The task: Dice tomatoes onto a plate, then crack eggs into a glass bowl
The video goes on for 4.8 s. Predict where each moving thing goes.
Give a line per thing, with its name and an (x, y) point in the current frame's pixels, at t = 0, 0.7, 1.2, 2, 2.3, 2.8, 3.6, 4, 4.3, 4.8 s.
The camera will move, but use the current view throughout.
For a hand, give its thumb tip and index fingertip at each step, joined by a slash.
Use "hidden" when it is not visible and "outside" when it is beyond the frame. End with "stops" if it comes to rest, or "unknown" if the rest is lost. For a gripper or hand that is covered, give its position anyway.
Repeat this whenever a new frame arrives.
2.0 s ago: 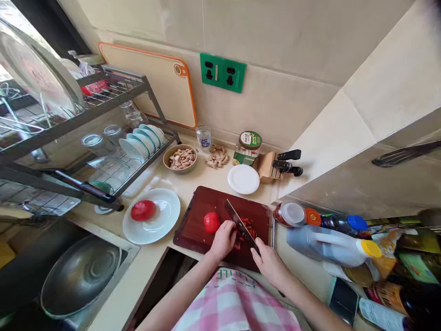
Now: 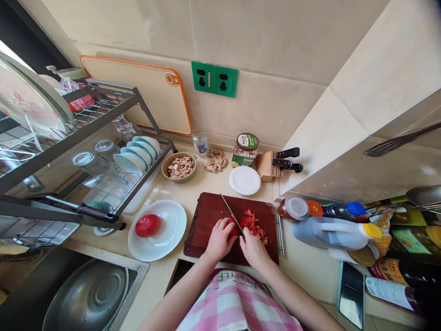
cleaver with black handle: (234, 218) (234, 216) (236, 223) (235, 221) (236, 225) (233, 223) (233, 228) (229, 221) (234, 224) (226, 220)
left hand: (234, 236)/(238, 225) (234, 239)/(237, 224) (230, 233)/(231, 220) (228, 233)/(230, 221) stops
right hand: (244, 237)/(243, 238) (242, 234)/(241, 235) (246, 244)/(244, 247) (244, 240)/(242, 243) (243, 245)/(242, 246) (245, 245)/(244, 247) (246, 250)/(244, 250) (238, 241)/(237, 240) (244, 245)/(243, 247) (236, 240)/(235, 241)

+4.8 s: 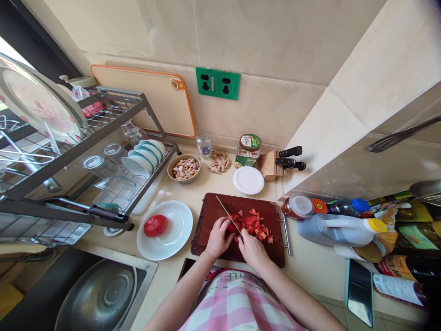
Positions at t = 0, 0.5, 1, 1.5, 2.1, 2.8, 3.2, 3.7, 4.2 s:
cleaver with black handle: (231, 219) (236, 226) (231, 218) (235, 226) (237, 227) (233, 220) (238, 229) (232, 220) (236, 226)
right hand: (242, 238)/(241, 239) (250, 248)/(248, 248) (241, 238)/(240, 238) (247, 245)/(246, 246) (250, 246)/(249, 248) (242, 237)/(242, 239) (250, 248)/(249, 249) (241, 238)/(240, 240) (248, 246)/(247, 248)

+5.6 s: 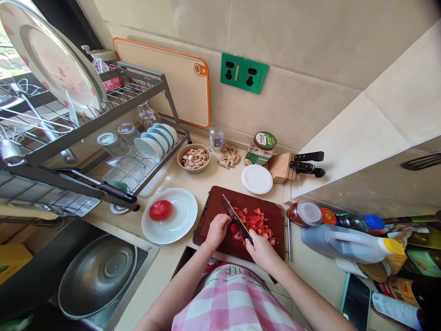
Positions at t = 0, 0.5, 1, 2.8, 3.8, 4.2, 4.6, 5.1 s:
cleaver with black handle: (238, 221) (240, 221) (231, 219) (267, 254) (284, 239) (292, 269) (267, 245) (273, 243)
diced tomato pieces: (256, 225) (256, 225) (256, 225) (256, 225) (256, 225) (254, 228) (244, 221) (239, 220)
peeled red tomato: (161, 211) (161, 211) (161, 211) (167, 207) (218, 199) stops
left hand: (230, 219)/(232, 222) (230, 230)/(231, 230) (232, 229)/(233, 230) (170, 212)/(167, 199) (249, 221)/(259, 210) (270, 223)/(267, 213) (276, 240)/(270, 217) (285, 235)/(285, 220)
right hand: (247, 239)/(245, 241) (248, 240)/(248, 243) (243, 240)/(242, 242) (281, 276)/(282, 268) (295, 266)/(290, 270) (299, 291)/(292, 294) (269, 257)/(265, 261) (274, 252)/(270, 257)

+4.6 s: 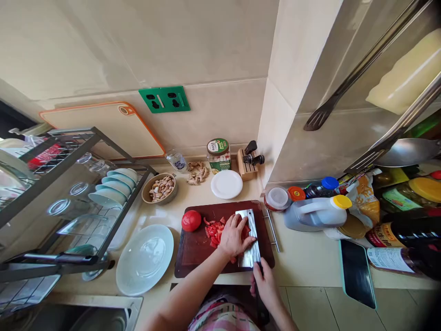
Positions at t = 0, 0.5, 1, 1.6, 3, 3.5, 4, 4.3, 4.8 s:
cleaver with black handle: (251, 246) (252, 243) (189, 247) (161, 246) (229, 253) (227, 247) (173, 239) (155, 250) (151, 249)
diced tomato pieces: (222, 233) (221, 232) (220, 240) (220, 240) (228, 237) (231, 231) (168, 236) (144, 260) (145, 257)
left hand: (255, 239)/(247, 217) (262, 230)/(259, 214) (195, 230)/(191, 215) (152, 249)/(155, 239) (231, 247)/(231, 226) (234, 244)/(236, 226) (175, 245)/(171, 228) (150, 252)/(150, 239) (151, 257)/(155, 244)
right hand: (252, 260)/(254, 264) (252, 253)/(254, 259) (187, 260)/(194, 263) (160, 262)/(168, 263) (223, 268)/(224, 273) (221, 262)/(222, 266) (167, 272)/(175, 273) (151, 273)/(161, 274) (151, 268)/(161, 270)

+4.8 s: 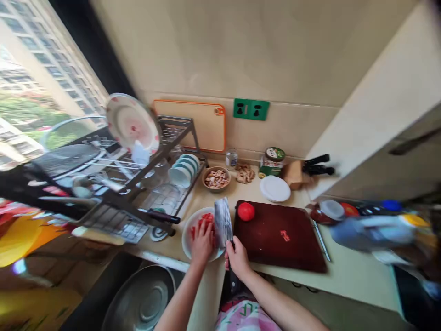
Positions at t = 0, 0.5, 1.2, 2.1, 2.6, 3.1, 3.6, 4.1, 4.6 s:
cleaver with black handle: (224, 225) (296, 245) (253, 240) (306, 231) (295, 234) (276, 227) (303, 228) (298, 232) (307, 232)
peeled red tomato: (246, 211) (246, 211) (246, 211) (271, 224) (273, 228) (273, 229) hidden hidden (284, 236)
left hand: (212, 234)/(214, 224) (267, 228)/(270, 224) (238, 233)/(239, 225) (278, 233)/(266, 213) (278, 234)/(275, 224) (276, 234)/(274, 227) unknown
right hand: (227, 239)/(230, 245) (302, 263)/(300, 272) (261, 259)/(263, 265) (323, 254)/(316, 255) (320, 254)/(314, 256) (293, 244)/(293, 246) (313, 256)/(318, 259) (306, 261)/(310, 260) (320, 264)/(319, 263)

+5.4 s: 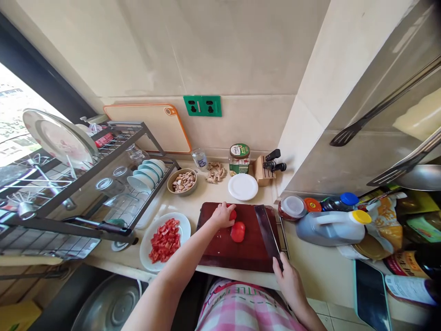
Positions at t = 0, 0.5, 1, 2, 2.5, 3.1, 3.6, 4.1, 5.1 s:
cleaver with black handle: (269, 235) (268, 235) (261, 242) (251, 242) (247, 240) (256, 243) (274, 241) (258, 230) (267, 235)
peeled red tomato: (238, 232) (240, 230) (242, 235) (242, 234) (241, 231) (237, 244) stops
cut tomato piece: (232, 214) (220, 210) (220, 210) (220, 210) (220, 210) (224, 209) (247, 224) stops
left hand: (233, 221)/(234, 206) (244, 228)/(236, 218) (242, 244)/(245, 236) (238, 246)/(243, 238) (239, 247)/(243, 240) (225, 214)/(227, 204) (247, 231)/(248, 221) (243, 230)/(248, 223) (241, 230)/(247, 219)
right hand: (274, 259)/(274, 255) (274, 257)/(274, 252) (279, 266)/(276, 267) (271, 264)/(270, 268) (263, 260)/(262, 263) (274, 265)/(271, 269) (287, 261)/(283, 262) (270, 249)/(267, 248) (277, 260)/(275, 260)

